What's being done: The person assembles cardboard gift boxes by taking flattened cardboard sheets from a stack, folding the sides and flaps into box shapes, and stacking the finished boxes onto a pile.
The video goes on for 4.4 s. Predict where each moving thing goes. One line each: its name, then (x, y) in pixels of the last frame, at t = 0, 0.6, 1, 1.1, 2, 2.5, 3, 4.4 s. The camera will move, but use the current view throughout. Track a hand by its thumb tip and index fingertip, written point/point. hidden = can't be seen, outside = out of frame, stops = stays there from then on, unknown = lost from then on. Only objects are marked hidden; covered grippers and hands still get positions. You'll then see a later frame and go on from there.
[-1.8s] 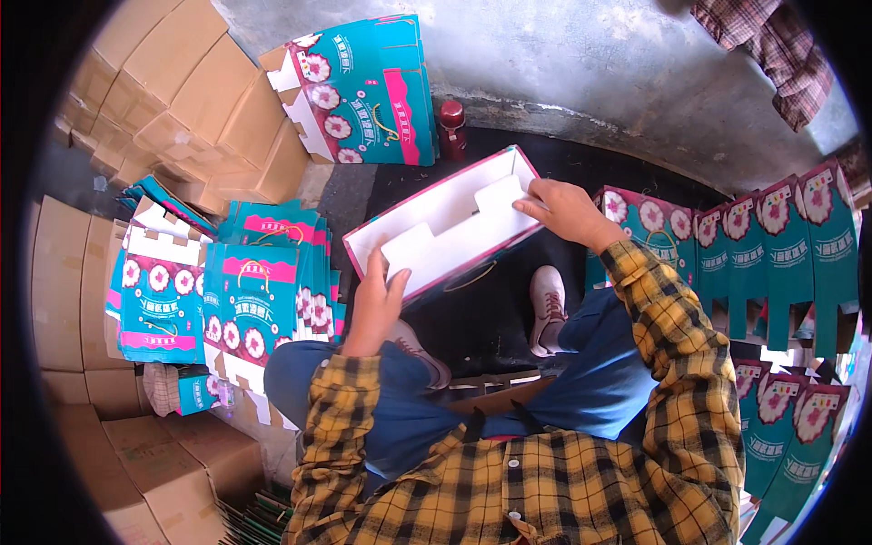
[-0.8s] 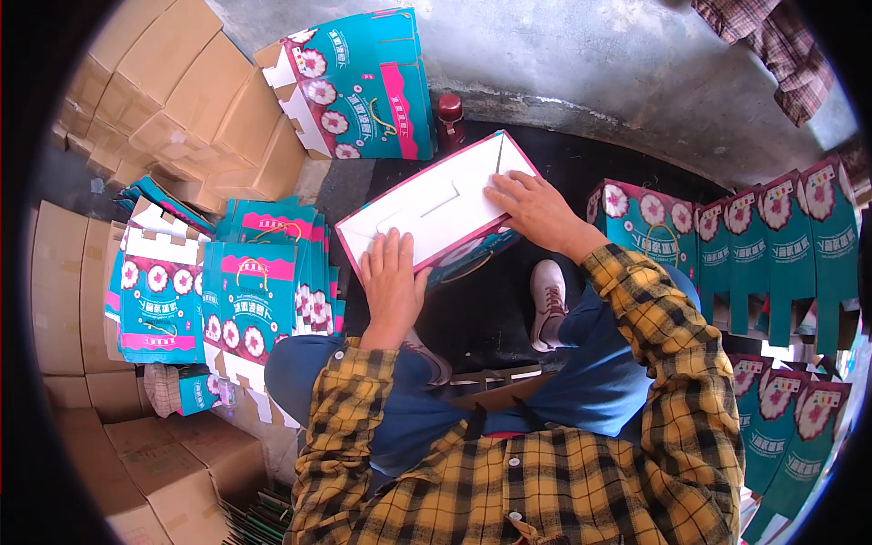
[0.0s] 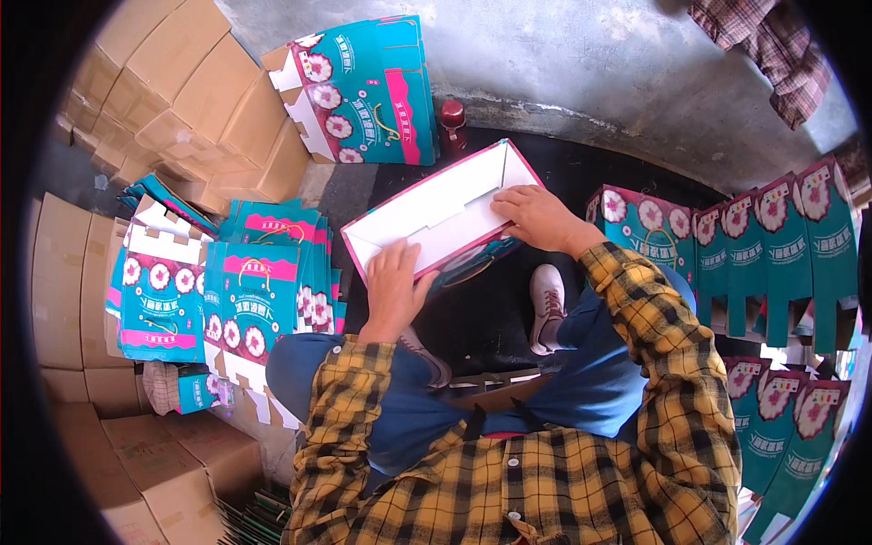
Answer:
teal and pink cardboard gift box: (444, 221) (466, 267) (461, 226) (460, 204) (473, 267) (463, 249) (467, 250) (474, 257)
left hand: (430, 271)/(415, 242) (355, 255)/(393, 266) (381, 262)/(389, 253) (373, 256)/(375, 239) (382, 265)/(383, 270) (403, 261)/(395, 256) (405, 268)/(397, 261) (413, 291)/(400, 274)
right hand: (508, 225)/(499, 203) (559, 174)/(549, 201) (564, 169)/(538, 181) (567, 164)/(546, 177) (534, 210)/(535, 219) (515, 221)/(524, 214) (525, 172)/(535, 180) (534, 202)/(550, 212)

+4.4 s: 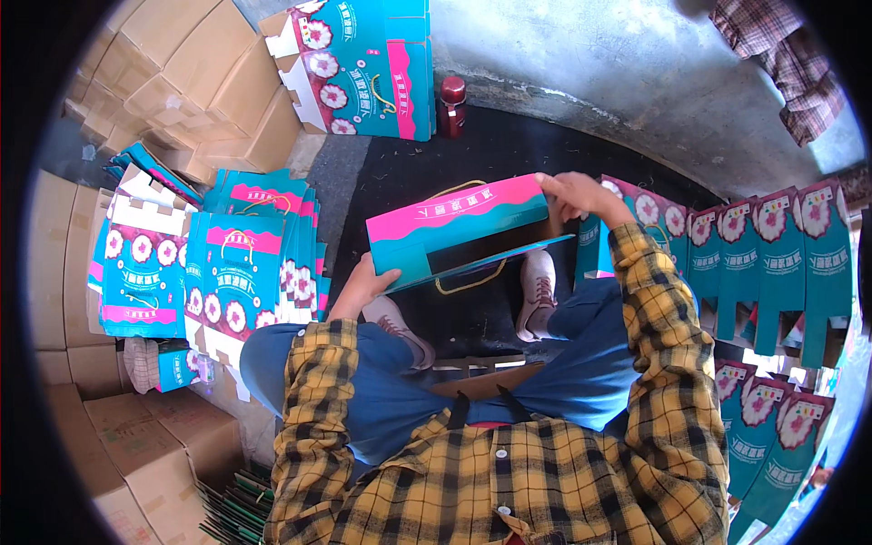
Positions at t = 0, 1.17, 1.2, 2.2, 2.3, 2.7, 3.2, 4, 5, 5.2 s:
teal and pink cardboard gift box: (466, 236) (544, 172) (556, 165) (671, 243) (670, 235) (670, 228) stops
teal and pink cardboard gift box: (232, 279) (232, 279) (232, 279) (232, 279) (232, 279) (232, 279) (232, 279) (245, 281) (194, 288) (203, 242)
left hand: (399, 269)/(386, 251) (472, 213)/(457, 200) (485, 209)/(469, 192) (612, 277)/(621, 263) (603, 261)/(607, 253) (561, 305)/(564, 268) (286, 293)/(291, 290) (254, 318)/(270, 307) (201, 295)/(210, 288) (187, 293)/(194, 289)
right hand: (532, 183)/(547, 195) (627, 163)/(639, 146) (643, 167)/(656, 146) (683, 321)/(695, 317) (676, 323)/(688, 316) (656, 327)/(663, 312) (629, 241)/(619, 226) (592, 233)/(587, 217) (596, 237)/(596, 215) (602, 241)/(603, 220)

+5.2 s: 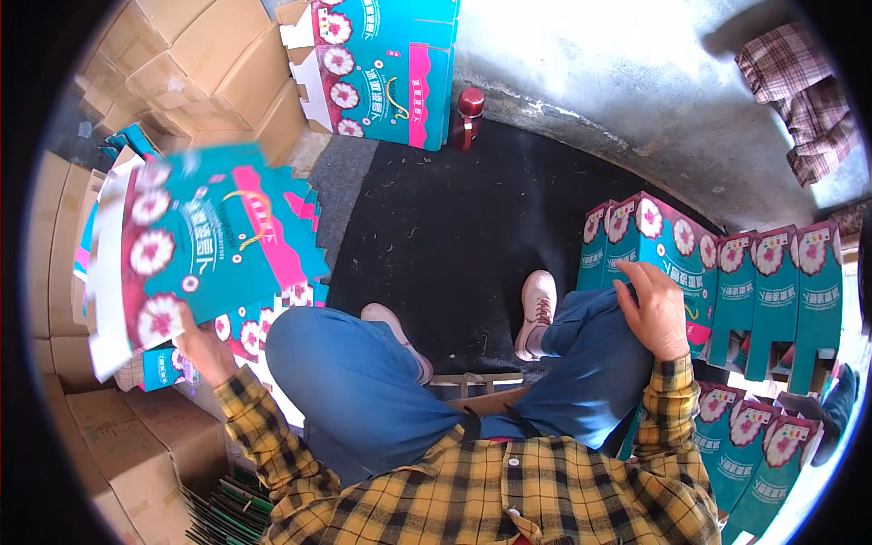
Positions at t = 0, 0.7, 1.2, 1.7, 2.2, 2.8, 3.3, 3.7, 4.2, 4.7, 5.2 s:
teal and pink cardboard gift box: (204, 245) (433, 199) (444, 228) (461, 274) (505, 233) (517, 249) (527, 251) (530, 241) (526, 243) (495, 253) (513, 253)
left hand: (186, 300)/(193, 295) (261, 224)/(258, 198) (300, 228)/(293, 206) (464, 318)/(416, 206) (434, 283)/(424, 219) (467, 337)/(487, 280) (493, 350)/(500, 301) (493, 324)/(494, 295) (544, 325)/(541, 292) (448, 323)/(454, 306) (446, 276)/(429, 245)
right hand: (624, 281)/(628, 261) (631, 190)/(652, 150) (577, 219)/(567, 206) (493, 198)/(481, 209) (556, 158)/(548, 170) (573, 156)/(569, 170) (578, 164)/(575, 176) (579, 165)/(575, 180) (575, 169)/(570, 182) (581, 157)/(563, 170) (551, 230)/(551, 181)

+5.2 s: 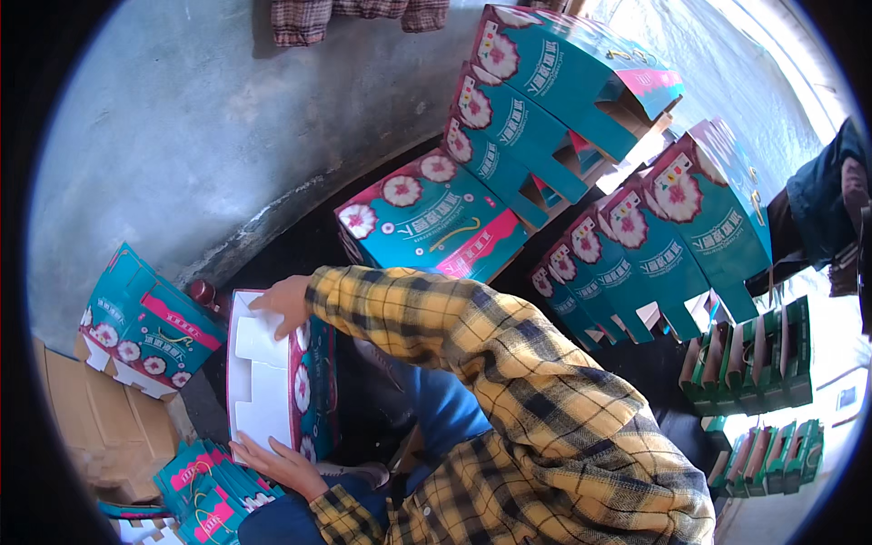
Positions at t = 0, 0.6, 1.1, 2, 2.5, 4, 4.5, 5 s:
teal and pink cardboard gift box: (279, 379) (275, 388) (276, 380) (274, 388) (280, 386) (268, 335) (219, 242) (212, 315)
left hand: (267, 434)/(239, 430) (295, 425)/(263, 419) (298, 421)/(271, 416) (284, 423)/(257, 423) (245, 448)/(222, 458) (229, 446)/(223, 426) (214, 404)/(169, 377) (161, 443)/(180, 421)
right hand: (282, 338)/(255, 308) (296, 356)/(279, 343) (302, 355)/(291, 338) (286, 326)/(297, 306) (270, 315)/(275, 297) (284, 251)/(275, 242) (345, 166)/(329, 177) (286, 234)/(274, 224)

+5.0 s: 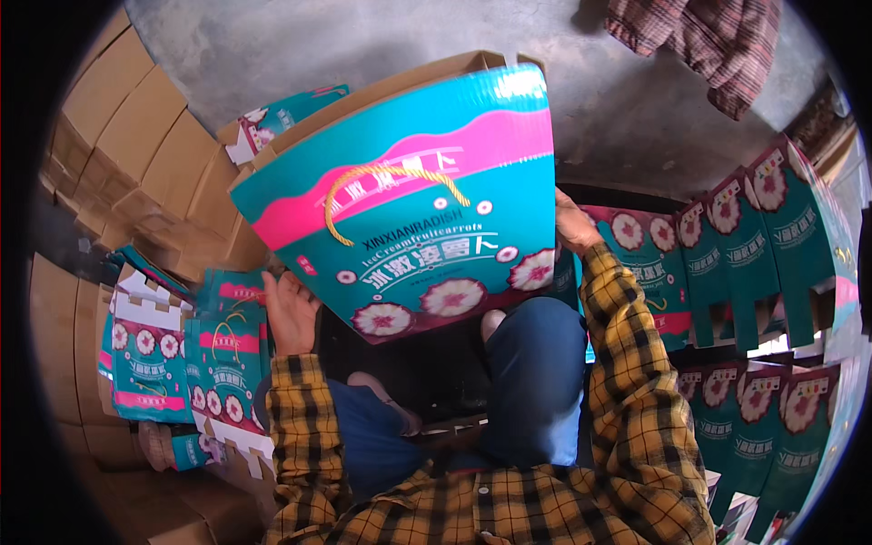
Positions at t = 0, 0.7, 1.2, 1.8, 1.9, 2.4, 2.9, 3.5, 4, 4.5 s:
teal and pink cardboard gift box: (416, 211) (435, 282) (418, 268) (418, 268) (419, 265) (421, 263) (425, 269) stops
left hand: (265, 269)/(301, 265) (341, 288)/(340, 279) (370, 285)/(358, 279) (363, 289)/(357, 279) (363, 286)/(357, 278) (361, 285)/(361, 283) (352, 287)/(348, 281) (356, 289)/(354, 283) (334, 275)/(343, 275) (369, 299)/(362, 291)
right hand: (532, 197)/(522, 179) (506, 213)/(490, 222) (482, 247)/(481, 235) (476, 252)/(486, 250) (469, 241)/(484, 244) (481, 183)/(487, 204) (483, 205)/(485, 207) (476, 214)/(484, 208) (479, 246)/(487, 212) (490, 216)/(504, 228)

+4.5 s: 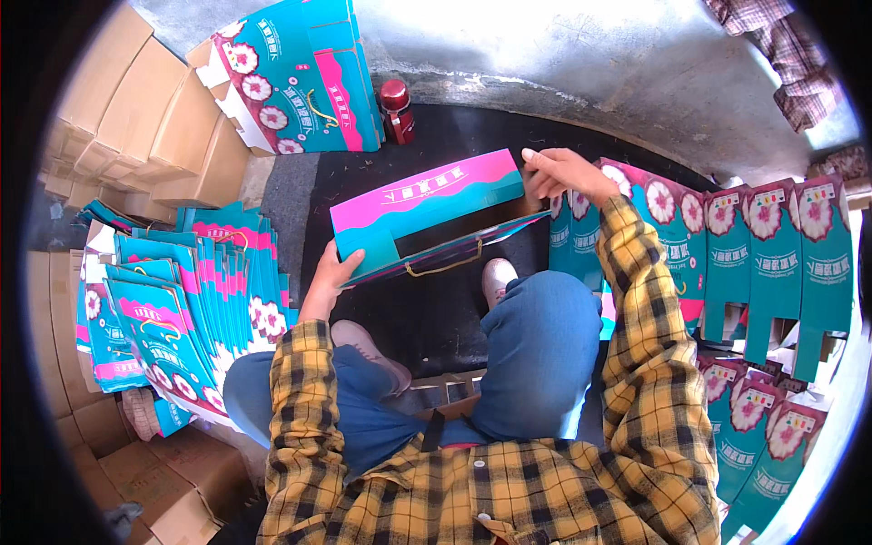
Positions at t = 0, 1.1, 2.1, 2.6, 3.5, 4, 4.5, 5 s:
teal and pink cardboard gift box: (436, 218) (513, 168) (673, 253) (665, 242) stops
left hand: (366, 245)/(355, 232) (410, 222)/(375, 182) (643, 340)/(637, 275) (597, 360)/(621, 324) (570, 370)/(576, 347) (565, 371)/(571, 348) (575, 383)/(579, 356) (222, 358)/(224, 346)
right hand: (527, 160)/(536, 173) (630, 196)/(639, 159) (700, 328)/(691, 325) (660, 396)/(643, 393) (679, 415)/(661, 399) (683, 411)/(666, 394) (583, 368)/(560, 366) (552, 405)/(543, 386)

